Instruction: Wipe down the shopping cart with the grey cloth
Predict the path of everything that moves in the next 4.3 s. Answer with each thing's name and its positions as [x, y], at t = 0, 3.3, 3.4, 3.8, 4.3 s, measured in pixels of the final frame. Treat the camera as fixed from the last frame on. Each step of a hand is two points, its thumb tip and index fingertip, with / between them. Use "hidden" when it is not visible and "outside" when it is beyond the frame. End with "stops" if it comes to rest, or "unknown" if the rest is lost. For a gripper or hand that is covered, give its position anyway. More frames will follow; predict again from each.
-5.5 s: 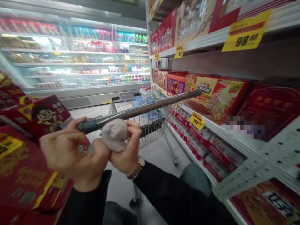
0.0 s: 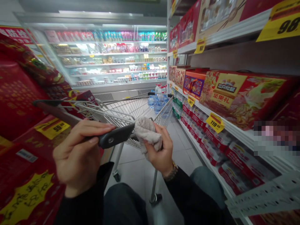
grey cloth: [148, 134] [137, 184] [135, 188] [125, 183] [119, 184]
metal wire shopping cart: [129, 122] hidden hidden [140, 149] [140, 148]
right hand: [145, 142]/[151, 124] [147, 191]/[142, 172] [146, 193]/[140, 176] [134, 187]/[134, 167] [132, 187]/[129, 167]

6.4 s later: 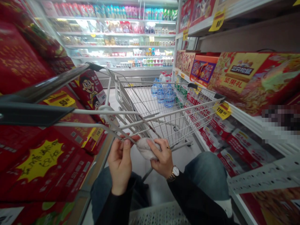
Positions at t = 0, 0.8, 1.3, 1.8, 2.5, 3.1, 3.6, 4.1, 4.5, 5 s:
grey cloth: [146, 149] [139, 140] [150, 151] [150, 151] [153, 152] [155, 151] [147, 143] [148, 141] [158, 148] [153, 149]
left hand: [130, 142]/[128, 136] [127, 141]/[124, 137] [128, 141]/[124, 136] [129, 141]/[125, 136] [130, 141]/[125, 136] [130, 143]/[127, 139] [131, 144]/[129, 141] [131, 145]/[130, 142] [131, 146]/[130, 141] [131, 144]/[130, 137]
right hand: [155, 155]/[148, 140] [148, 149]/[144, 132] [158, 160]/[151, 144] [156, 160]/[151, 144] [159, 162]/[153, 146] [162, 159]/[155, 144] [158, 151]/[152, 136] [159, 149]/[156, 133] [166, 155]/[160, 141] [162, 156]/[157, 141]

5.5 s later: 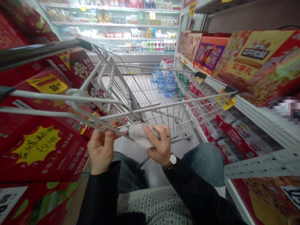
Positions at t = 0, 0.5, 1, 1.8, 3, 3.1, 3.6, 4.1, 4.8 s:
grey cloth: [140, 134] [146, 146] [143, 148] [151, 151] [145, 154] [144, 153] [145, 154] [142, 153] [148, 151]
left hand: [112, 133]/[111, 128] [99, 132]/[100, 125] [96, 134]/[99, 127] [123, 143]/[121, 139] [123, 144]/[123, 141] [123, 144]/[123, 141] [124, 145]/[123, 141] [124, 145]/[123, 143] [125, 145]/[125, 143]
right hand: [152, 144]/[144, 130] [156, 152]/[147, 140] [153, 154]/[144, 144] [159, 157]/[152, 145] [153, 156]/[145, 152] [151, 156]/[143, 151] [154, 158]/[145, 150] [151, 157]/[143, 149] [156, 158]/[149, 147]

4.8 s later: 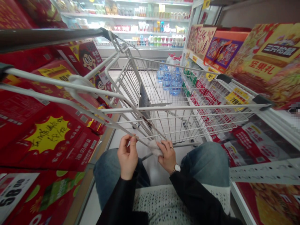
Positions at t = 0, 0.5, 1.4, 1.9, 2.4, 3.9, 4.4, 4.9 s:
grey cloth: [155, 148] [149, 141] [157, 143] [147, 131] [150, 139] [212, 106] [181, 105] [169, 109]
metal wire shopping cart: [156, 106] [155, 105] [155, 104] [156, 104] [157, 103] [156, 103] [165, 98] [161, 99]
left hand: [134, 139]/[133, 137] [134, 140]/[133, 137] [134, 140]/[134, 138] [134, 140]/[134, 138] [135, 140]/[133, 137] [127, 140]/[123, 139] [164, 116]/[164, 102] [154, 112]/[152, 110]
right hand: [162, 155]/[156, 143] [160, 150]/[153, 137] [164, 151]/[158, 137] [159, 138]/[156, 121] [161, 146]/[158, 129] [204, 113]/[216, 94] [183, 112]/[188, 91] [171, 118]/[175, 94]

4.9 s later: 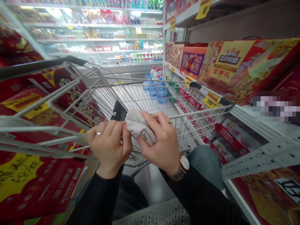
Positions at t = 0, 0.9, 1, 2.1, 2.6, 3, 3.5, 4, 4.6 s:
grey cloth: [139, 126] [184, 119] [199, 116] [183, 120] [194, 117] [224, 114] [211, 113] [216, 113] [211, 113]
metal wire shopping cart: [136, 116] [136, 116] [136, 115] [139, 115] [141, 114] [145, 113] [148, 111] [153, 110] [152, 111]
left hand: [129, 130]/[128, 128] [123, 137]/[126, 127] [123, 136]/[123, 128] [152, 135]/[151, 123] [149, 136]/[148, 124] [143, 136]/[142, 126] [183, 128]/[185, 116] [182, 128]/[184, 116] [181, 129]/[183, 116]
right hand: [143, 134]/[143, 112] [181, 125]/[184, 109] [194, 120]/[199, 108] [181, 126]/[183, 110] [192, 122]/[196, 107] [218, 114]/[223, 107] [209, 117]/[212, 107] [215, 117]/[219, 106] [208, 119]/[213, 104]

